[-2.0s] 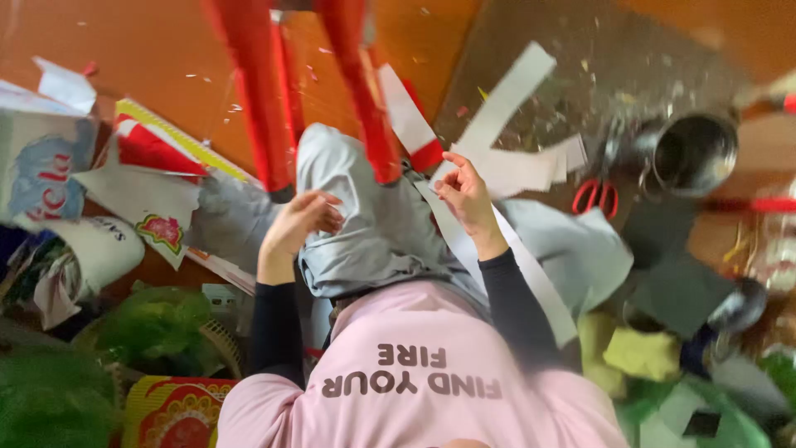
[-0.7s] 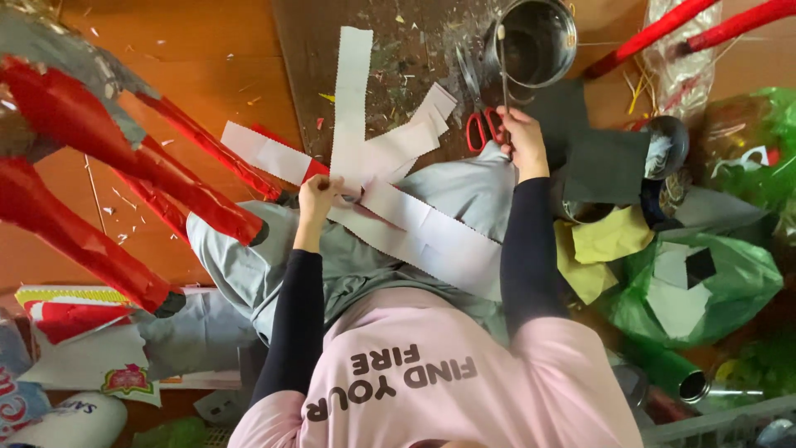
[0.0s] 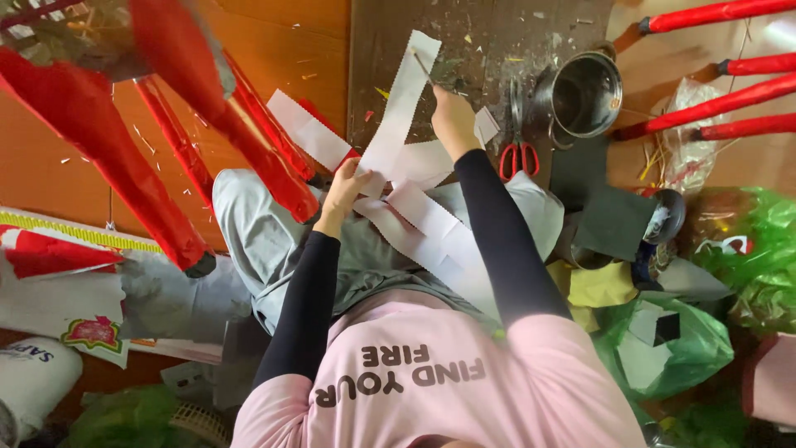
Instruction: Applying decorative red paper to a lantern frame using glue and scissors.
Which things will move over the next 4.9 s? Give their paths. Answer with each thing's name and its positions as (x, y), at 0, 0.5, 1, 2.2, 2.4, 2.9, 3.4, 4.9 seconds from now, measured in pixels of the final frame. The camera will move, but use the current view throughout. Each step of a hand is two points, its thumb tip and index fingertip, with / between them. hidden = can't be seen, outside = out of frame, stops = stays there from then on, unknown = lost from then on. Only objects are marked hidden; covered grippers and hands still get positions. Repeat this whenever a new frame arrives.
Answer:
red paper-covered bamboo animal frame: (124, 75) (124, 75) (124, 75) (124, 75) (124, 75) (124, 75) (130, 123) (142, 108)
glue applicator stick: (425, 71) (401, 190) (422, 212) (549, 99) (546, 110) hidden hidden hidden
red paper strip with white back: (400, 109) (400, 108) (402, 121) (413, 142) (408, 149) (419, 154) (415, 164) (175, 135)
left hand: (370, 169)/(367, 161) (388, 180)/(391, 175) (385, 158)/(395, 153) (389, 197)/(399, 194) (399, 184)/(404, 182) (403, 179)/(415, 169) (305, 194)/(241, 168) (192, 134)/(244, 133)
right hand: (443, 103)/(435, 88) (425, 224)/(416, 209) (442, 252)/(436, 235) (542, 124)/(535, 118) (565, 136)/(557, 127) (441, 162)/(442, 152) (444, 156)/(444, 145) (202, 89)/(210, 96)

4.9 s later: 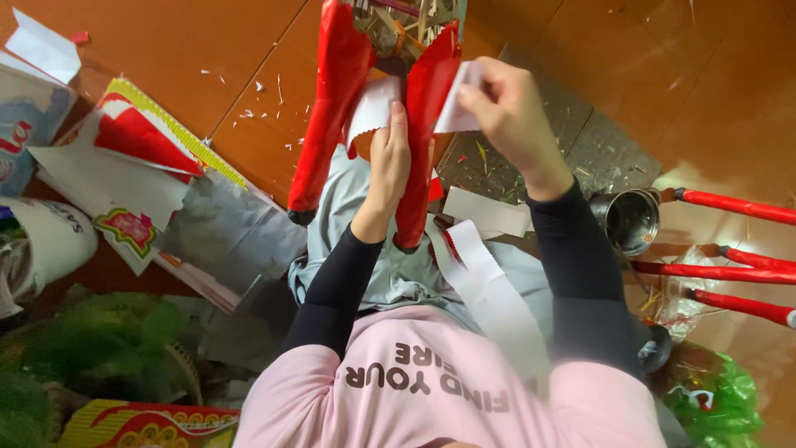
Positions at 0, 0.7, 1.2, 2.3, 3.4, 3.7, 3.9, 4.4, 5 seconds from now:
red paper-covered bamboo animal frame: (392, 68) (392, 61) (396, 64) (392, 53) (386, 50) (389, 47) (390, 49) (396, 53) (379, 70)
red paper strip with white back: (392, 100) (399, 86) (387, 100) (452, 72) (426, 70) (430, 67) (429, 70) hidden hidden
left hand: (395, 105)/(427, 125) (378, 98)/(403, 96) (380, 101)/(393, 75) (436, 107)/(451, 68) (441, 127)/(398, 59) (439, 127)/(396, 58) (437, 130)/(397, 62) (421, 148)/(381, 82) (323, 194)/(311, 139)
right hand: (469, 83)/(463, 90) (442, 114)/(421, 101) (408, 130)/(422, 109) (433, 110)/(453, 79) (455, 28)/(447, 38) (463, 26)/(451, 36) (463, 12)/(453, 30) (500, 44)/(472, 45) (392, 231)/(405, 156)

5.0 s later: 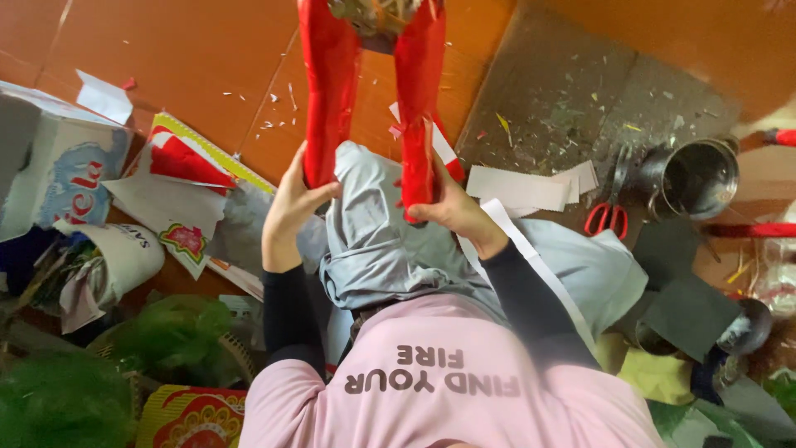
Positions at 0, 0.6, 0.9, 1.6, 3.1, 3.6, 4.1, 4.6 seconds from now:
red paper-covered bamboo animal frame: (371, 56) (374, 74) stops
glue applicator stick: hidden (727, 234) hidden hidden (524, 193) (537, 204) (552, 133) (639, 162)
red paper strip with white back: (517, 189) (517, 189) (530, 183) (514, 178) (494, 158) (494, 160) (492, 151) (503, 147)
long white-backed serrated paper strip: (535, 264) (535, 264) (517, 242) (492, 251) stops
left hand: (342, 189)/(323, 138) (453, 217)/(450, 218) (499, 179)/(502, 165) (478, 184)/(479, 176) (479, 190)/(485, 190) (477, 184)/(484, 188) (479, 200)/(472, 180) (479, 184)/(481, 178)
right hand: (405, 216)/(413, 138) (547, 223)/(553, 204) (531, 232)/(531, 215) (646, 218)/(653, 214) (528, 231)/(525, 215) (544, 255)/(540, 235) (533, 179)/(534, 154) (615, 174)/(620, 165)

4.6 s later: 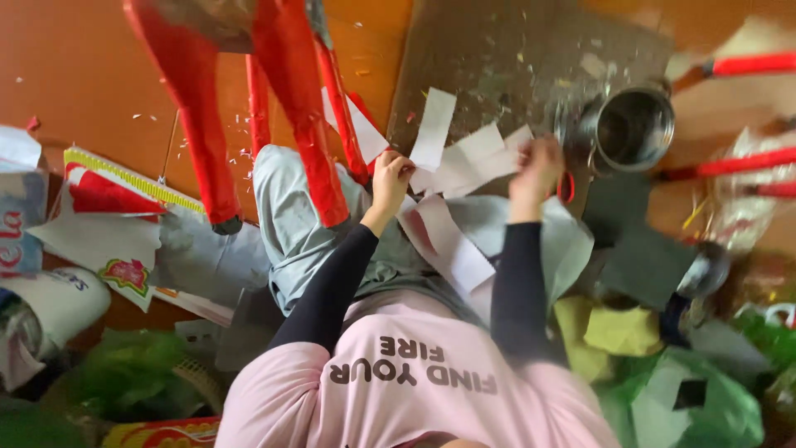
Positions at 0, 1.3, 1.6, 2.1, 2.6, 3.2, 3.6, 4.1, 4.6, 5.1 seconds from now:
red paper-covered bamboo animal frame: (236, 56) (236, 56) (236, 56) (246, 16) (256, 21) (253, 22) (256, 25) (256, 23) (250, 41) (279, 44)
glue applicator stick: (547, 124) hidden hidden (567, 147) (567, 147) (567, 147) hidden hidden hidden hidden
red paper strip with white back: (432, 129) (230, 54) (229, 25) (244, 8) (253, 16) (245, 12) (247, 18) (245, 9) hidden hidden
left hand: (409, 170)/(409, 163) (130, 89)/(143, 93) (128, 38)/(147, 40) (156, 9)/(172, 16) (165, 4)/(188, 10) outside outside/(211, 6) (140, 42)/(189, 22) (253, 187)/(228, 144) (315, 238)/(321, 239)
right hand: (538, 140)/(541, 130) (340, 19)/(327, 23) outside/(322, 13) outside/(324, 5) outside (335, 22)/outside (329, 20)/outside (348, 37)/(309, 30) (312, 199)/(312, 123) (475, 168)/(480, 149)

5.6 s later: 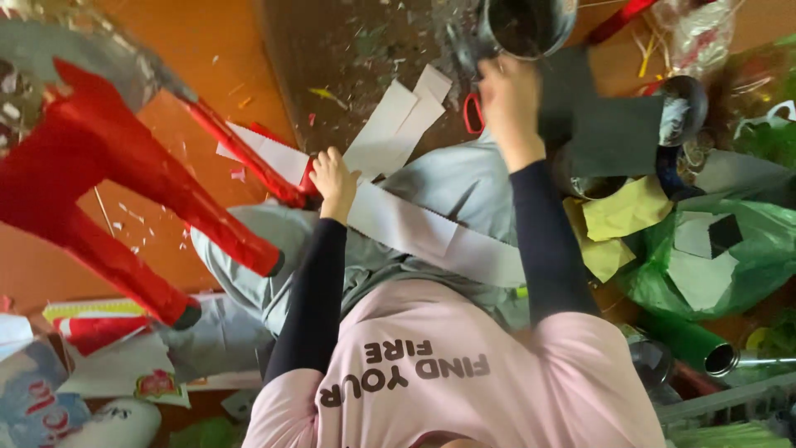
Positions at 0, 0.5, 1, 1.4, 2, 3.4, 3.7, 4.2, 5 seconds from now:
glue applicator stick: (483, 52) (512, 20) (360, 125) (318, 125) (358, 218) (334, 124) (361, 117) (494, 64) hidden
red paper strip with white back: (379, 129) (356, 121) (347, 128) (340, 135) (348, 140) (340, 142) (336, 143) (303, 138) (80, 187)
left hand: (360, 170)/(337, 151) (349, 159)/(345, 154) (353, 165)/(359, 159) (362, 172)/(363, 166) (352, 175)/(362, 172) (346, 193)/(344, 186) (345, 194)/(341, 187) (312, 160)/(308, 157) (24, 268)/outside
right hand: (487, 82)/(483, 63) (535, 76)/(531, 56) (417, 140)/(406, 128) (383, 145)/(369, 129) (411, 234)/(404, 224) (380, 148)/(367, 129) (394, 144)/(388, 123) (527, 75)/(509, 59) (198, 93)/(191, 93)

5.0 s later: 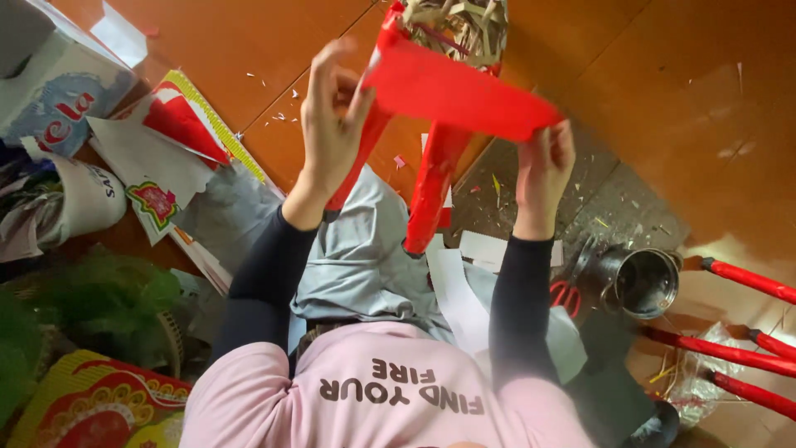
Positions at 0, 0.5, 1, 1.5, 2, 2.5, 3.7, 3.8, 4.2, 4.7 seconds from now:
red paper-covered bamboo animal frame: (423, 93) (423, 93) (442, 56) (444, 54) (437, 62) (425, 66) (521, 126) (538, 124) (529, 136) (529, 136)
glue applicator stick: hidden hidden hidden hidden hidden hidden (661, 309) (657, 317) (659, 288) (682, 305)
red paper strip with white back: (463, 95) (457, 35) (452, 35) (447, 34) (437, 44) (428, 42) hidden hidden hidden hidden
left hand: (367, 83)/(348, 47) (361, 12)/outside (365, 16)/outside (366, 17)/outside (367, 24)/(383, 4) (360, 36)/(373, 10) (498, 269)/(497, 253) (499, 264)/(503, 244) (466, 222)/(473, 207) (451, 242)/(469, 223)
right hand: (544, 127)/(540, 122) (533, 76)/(516, 88) (517, 83)/(528, 50) (514, 74)/(522, 41) (500, 75)/(502, 45) (491, 83)/(489, 51) (630, 326)/(651, 323) (642, 341)/(650, 334) (633, 316)/(631, 316) (649, 327)/(640, 315)

